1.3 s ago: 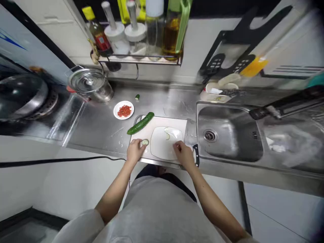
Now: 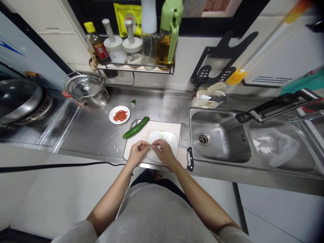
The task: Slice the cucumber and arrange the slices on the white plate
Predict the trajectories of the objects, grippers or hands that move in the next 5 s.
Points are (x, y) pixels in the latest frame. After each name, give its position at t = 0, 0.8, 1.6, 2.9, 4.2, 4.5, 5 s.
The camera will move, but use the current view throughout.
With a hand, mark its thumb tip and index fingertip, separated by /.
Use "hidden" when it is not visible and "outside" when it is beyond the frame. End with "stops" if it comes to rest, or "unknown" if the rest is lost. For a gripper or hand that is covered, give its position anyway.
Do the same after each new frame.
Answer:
thin cucumber slice: (151, 146) (159, 146) (162, 136) stops
thin cucumber slice: hidden hidden hidden hidden (141, 146) (140, 145) (147, 146)
left hand: (150, 146)/(148, 145) (159, 149)/(158, 143) (159, 137)/(160, 135) (161, 136)/(160, 136) (139, 146)/(138, 146) (136, 146)/(137, 147) (145, 146)/(144, 145)
right hand: (153, 145)/(152, 147) (161, 150)/(161, 152) (164, 136)/(164, 136) (169, 137)/(170, 137) (164, 151)/(164, 151) (162, 151)/(161, 152) (155, 147)/(153, 145)

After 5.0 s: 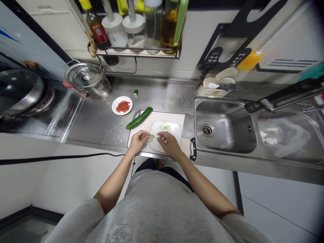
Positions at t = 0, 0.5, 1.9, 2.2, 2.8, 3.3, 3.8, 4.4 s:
thin cucumber slice: (151, 136) (161, 138) (176, 138) (176, 138) stops
left hand: (149, 136)/(148, 135) (161, 135)/(160, 134) (174, 137)/(174, 137) (174, 137)/(174, 137) (174, 137)/(173, 137) (174, 136)/(173, 136) (174, 136)/(173, 136) (143, 136)/(140, 134)
right hand: (159, 138)/(157, 135) (165, 137)/(163, 139) (179, 143)/(177, 142) (178, 141)/(177, 141) (177, 142)/(176, 141) (177, 143)/(176, 141) (178, 143)/(177, 140) (180, 140)/(178, 136)

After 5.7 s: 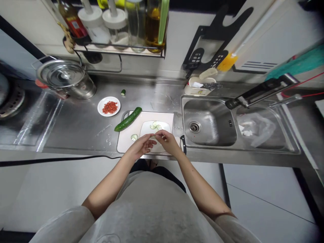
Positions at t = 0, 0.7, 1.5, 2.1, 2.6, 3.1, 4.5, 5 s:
thin cucumber slice: (154, 136) (164, 136) (165, 136) (167, 137) (167, 137) (164, 136) stops
thin cucumber slice: (134, 137) (134, 137) (134, 137) (134, 137) (134, 137) (134, 137) (148, 140) (153, 140)
left hand: (151, 133)/(154, 136) (163, 138)/(162, 137) (162, 136)/(162, 137) (164, 136)/(163, 136) (164, 136)/(163, 137) (135, 133)/(134, 131) (147, 139)/(144, 139) (153, 141)/(152, 135)
right hand: (156, 135)/(155, 137) (168, 136)/(166, 137) (168, 134)/(167, 134) (171, 137)/(172, 138) (172, 136)/(172, 137) (179, 137)/(176, 138) (151, 139)/(149, 141) (156, 142)/(156, 146)

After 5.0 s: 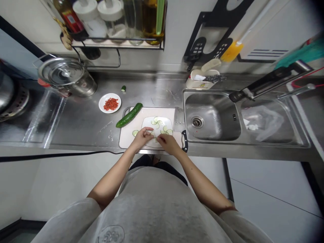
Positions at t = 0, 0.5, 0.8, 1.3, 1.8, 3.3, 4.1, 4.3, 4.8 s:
thin cucumber slice: (135, 133) (135, 133) (135, 133) (135, 133) (135, 133) (136, 132) (142, 136) (147, 138) (152, 137)
left hand: (154, 136)/(153, 130) (153, 139)/(156, 134) (153, 139)/(157, 134) (154, 138)/(156, 134) (154, 139)/(157, 135) (133, 134)/(132, 132) (141, 136)/(139, 134) (148, 139)/(145, 136) (151, 135)/(153, 133)
right hand: (158, 137)/(158, 141) (157, 141)/(159, 144) (158, 142)/(160, 143) (159, 144)/(159, 143) (158, 144)/(158, 144) (168, 141)/(167, 139) (158, 138)/(157, 135) (150, 137)/(149, 136) (155, 137)/(154, 137)

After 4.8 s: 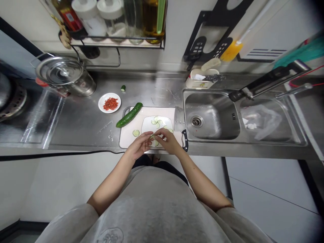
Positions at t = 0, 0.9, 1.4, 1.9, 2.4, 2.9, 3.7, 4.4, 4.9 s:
thin cucumber slice: (136, 133) (136, 133) (136, 133) (136, 133) (136, 133) (136, 133) (137, 132) (144, 133) (145, 136)
left hand: (151, 134)/(153, 133) (155, 140)/(154, 138) (155, 139)/(154, 140) (154, 137)/(152, 137) (155, 138)/(152, 136) (151, 137)/(150, 135) (136, 134)/(135, 132) (144, 137)/(142, 131) (142, 131)/(145, 133)
right hand: (156, 136)/(154, 137) (158, 138)/(159, 139) (158, 136)/(159, 137) (161, 135)/(162, 135) (161, 137)/(162, 138) (164, 138)/(165, 140) (169, 139)/(169, 142) (150, 133)/(146, 131) (150, 133)/(150, 136)

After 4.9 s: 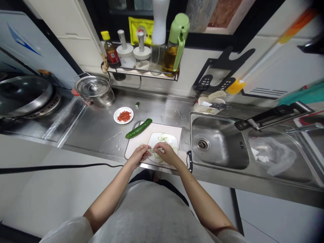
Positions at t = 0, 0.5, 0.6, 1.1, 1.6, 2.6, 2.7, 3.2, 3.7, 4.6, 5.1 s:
thin cucumber slice: (151, 151) (153, 145) stops
thin cucumber slice: hidden hidden hidden hidden hidden hidden hidden (143, 146) (153, 157) (157, 161) (156, 160)
left hand: (149, 145)/(150, 148) (152, 145)/(151, 140) (151, 144)/(151, 139) (150, 142)/(152, 139) (150, 143)/(150, 139) (152, 143)/(152, 139) (151, 143)/(151, 139) (142, 148)/(141, 145) (152, 156)/(150, 155) (157, 163)/(159, 160) (157, 163)/(159, 156)
right hand: (156, 148)/(155, 151) (156, 147)/(155, 149) (156, 146)/(154, 148) (154, 145)/(155, 147) (152, 147)/(154, 147) (154, 148)/(155, 148) (154, 148)/(155, 147) (159, 150)/(158, 149) (155, 157)/(155, 154) (158, 168)/(155, 166) (158, 164)/(156, 164)

